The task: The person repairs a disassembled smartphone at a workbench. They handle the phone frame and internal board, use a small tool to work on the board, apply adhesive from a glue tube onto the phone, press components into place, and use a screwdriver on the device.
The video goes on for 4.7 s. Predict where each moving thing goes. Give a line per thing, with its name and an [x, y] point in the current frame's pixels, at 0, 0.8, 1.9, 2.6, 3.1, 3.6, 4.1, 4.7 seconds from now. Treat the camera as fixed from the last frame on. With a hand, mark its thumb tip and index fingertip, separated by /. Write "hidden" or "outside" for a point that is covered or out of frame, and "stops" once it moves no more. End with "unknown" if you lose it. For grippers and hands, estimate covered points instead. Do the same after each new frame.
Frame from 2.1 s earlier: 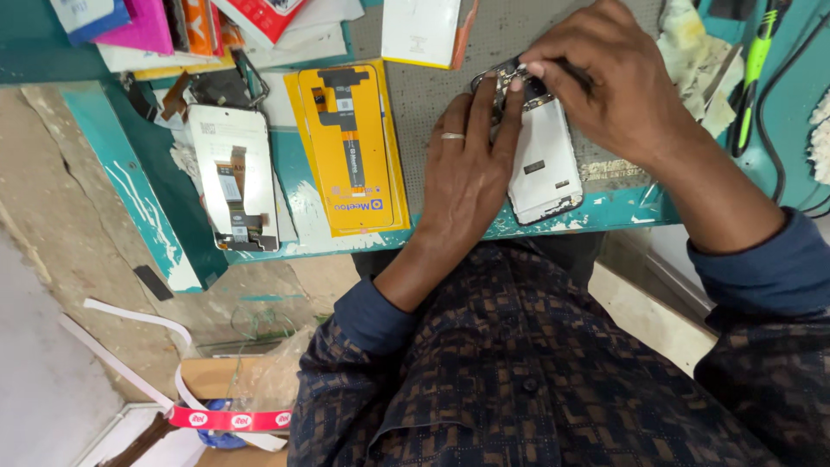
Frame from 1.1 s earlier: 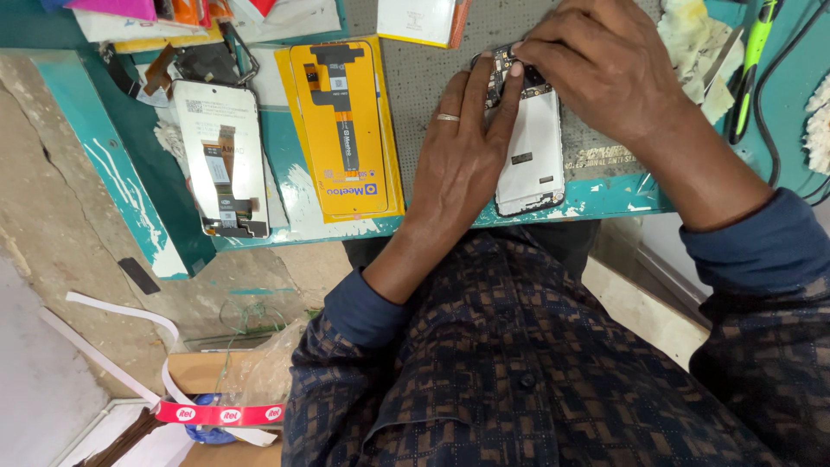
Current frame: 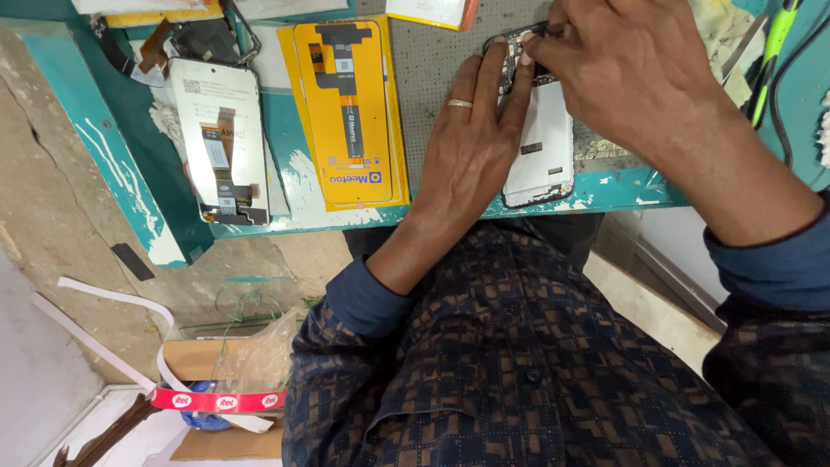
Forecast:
phone frame with circuit board: [533, 117] [534, 116] [535, 122] [529, 124] [547, 151] [456, 128] [357, 182] [504, 190]
left hand: [502, 113]/[520, 57] [498, 108]/[509, 52] [491, 107]/[499, 54] [434, 143]/[427, 106] [494, 106]/[507, 67] [365, 117]/[372, 68] [255, 186]/[262, 140] [430, 180]/[432, 140]

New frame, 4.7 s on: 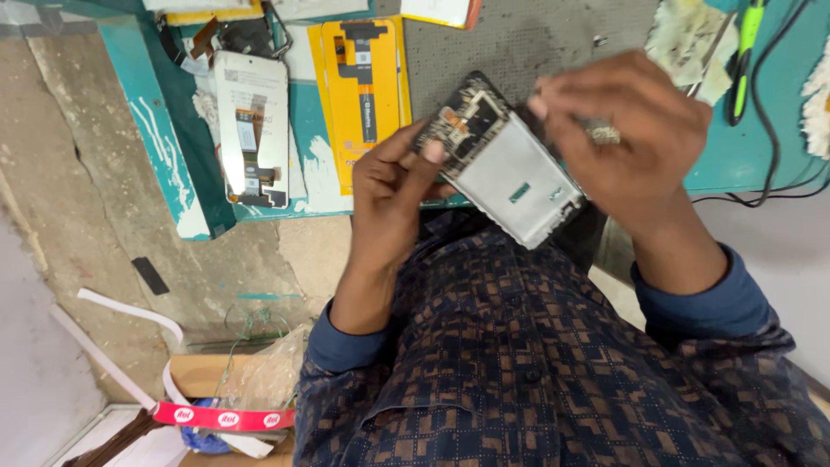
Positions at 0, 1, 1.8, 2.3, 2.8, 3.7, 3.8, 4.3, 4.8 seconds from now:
phone frame with circuit board: [503, 160] [539, 217] [542, 227] [541, 229] [549, 221] [544, 219] [546, 217] [552, 195] [547, 181]
left hand: [436, 147]/[439, 116] [492, 163]/[510, 140] [495, 176]/[517, 148] [501, 186]/[522, 154] [504, 178]/[522, 150] [504, 180]/[520, 155] [503, 177]/[519, 152] [500, 169]/[514, 139] [499, 170]/[511, 135]
right hand: [541, 100]/[557, 96] [569, 140]/[583, 120] [572, 179]/[579, 155] [562, 176]/[563, 156] [550, 154]/[551, 144] [564, 165]/[535, 147] [563, 161]/[532, 143] [554, 175]/[565, 123] [522, 209]/[520, 143]

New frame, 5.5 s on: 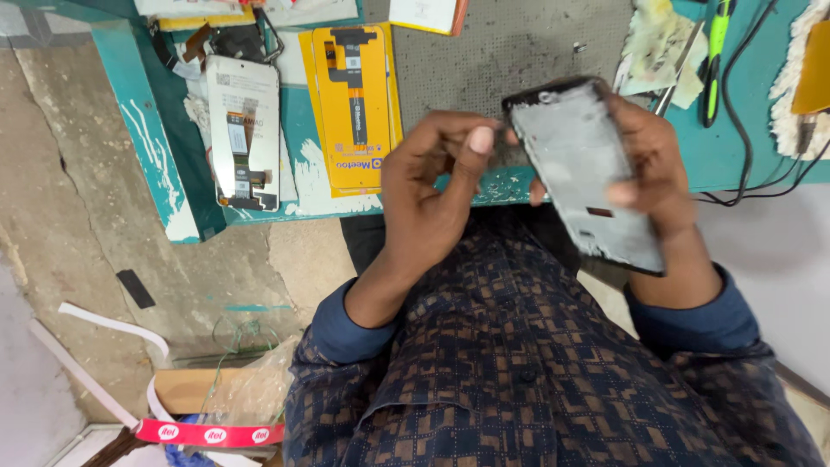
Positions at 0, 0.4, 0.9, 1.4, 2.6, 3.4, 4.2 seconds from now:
phone frame with circuit board: [584, 175] [600, 188] [594, 194] [588, 192] [591, 157] [558, 139] [547, 125]
left hand: [489, 143]/[502, 123] [534, 149]/[535, 129] [543, 148]/[528, 146] [535, 145]/[520, 136] [561, 96]/[560, 70] [535, 71]/[549, 56] [526, 61]/[516, 34]
right hand: [592, 193]/[552, 108] [678, 194]/[587, 141] [669, 207]/[586, 150] [654, 195]/[573, 149] [632, 164]/[559, 98] [587, 150]/[549, 75] [583, 109]/[533, 68]

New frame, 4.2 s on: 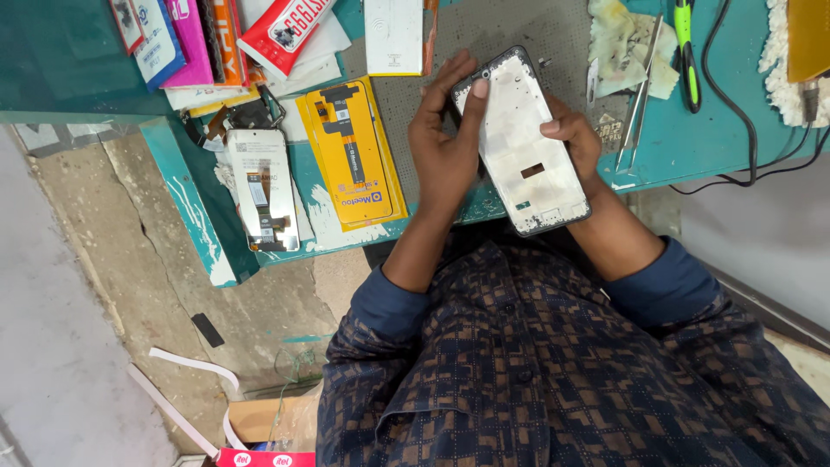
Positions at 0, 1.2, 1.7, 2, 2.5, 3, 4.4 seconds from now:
phone frame with circuit board: [521, 140] [498, 149] [506, 151] [507, 163] [505, 156] [396, 174] [425, 184]
green and black hand tool: [683, 32] hidden [613, 51] [592, 51] [602, 56] [742, 43] [700, 64]
left hand: [486, 88]/[475, 66] [483, 109]/[483, 99] [494, 111]/[487, 90] [495, 118]/[491, 102] [494, 120]/[484, 95] [362, 149]/[348, 128] [401, 159]/[390, 140]

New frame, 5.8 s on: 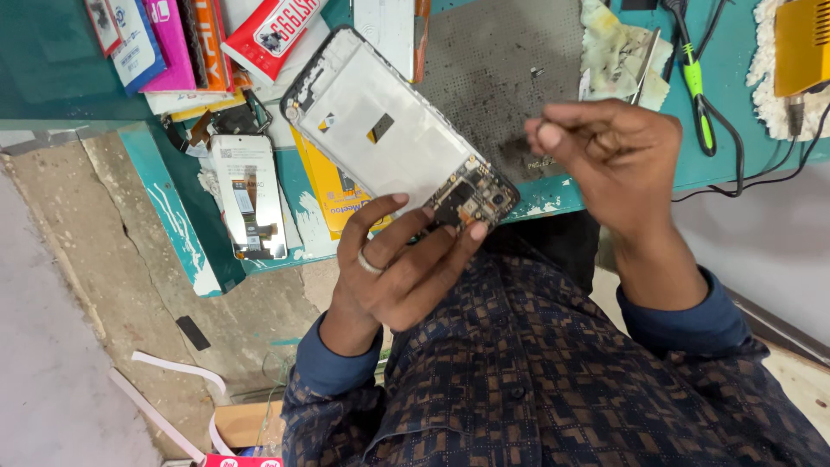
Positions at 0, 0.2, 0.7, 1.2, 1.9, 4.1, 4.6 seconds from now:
phone frame with circuit board: [399, 136] [375, 146] [358, 194] [342, 185] [468, 123] [472, 136] [472, 136]
red and white glue tube: [276, 30] [276, 30] [276, 30] [276, 30] [276, 30] [264, 62] [432, 199]
left hand: [469, 236]/[481, 229] [446, 236]/[452, 229] [422, 251]/[428, 247] [420, 245]/[425, 238] [455, 211]/[448, 203] [289, 30]/[274, 32] [424, 226]/[406, 152]
right hand: [549, 129]/[549, 109] [539, 89]/[539, 81] [464, 64]/[458, 59] [434, 47]/[432, 47] [542, 180]/[539, 128] [557, 161]/[580, 130] [505, 204]/[477, 179]

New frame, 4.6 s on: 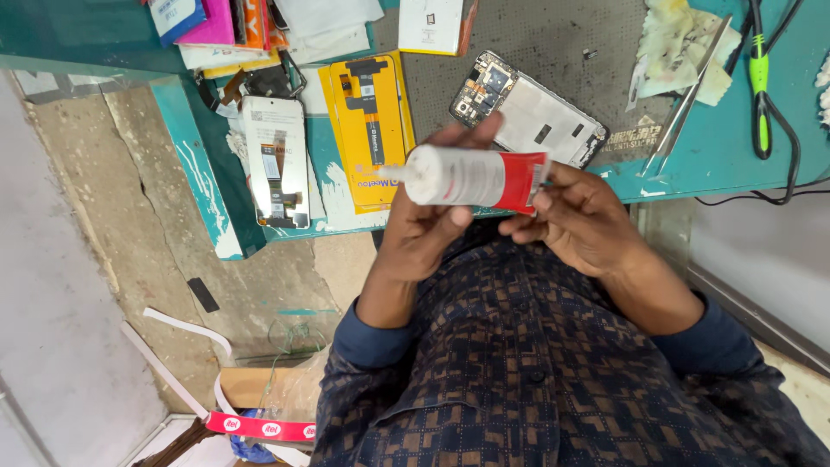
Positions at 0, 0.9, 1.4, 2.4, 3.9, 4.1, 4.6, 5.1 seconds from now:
red and white glue tube: [473, 179] [525, 143] [628, 91] [680, 144] [646, 201] [648, 199] [658, 196] [651, 198]
small grey rectangular speaker part: hidden hidden hidden [429, 35] [477, 123] [480, 123] [486, 123] [492, 129]
left hand: [464, 207]/[450, 128] [418, 105]/[432, 86] unknown
right hand: [542, 192]/[515, 163] [589, 172]/[563, 145] [688, 143]/[661, 107] [748, 207]/[718, 167] [730, 263]/[713, 212] [731, 260]/[716, 213] [748, 269]/[747, 217] [743, 270]/[743, 220]

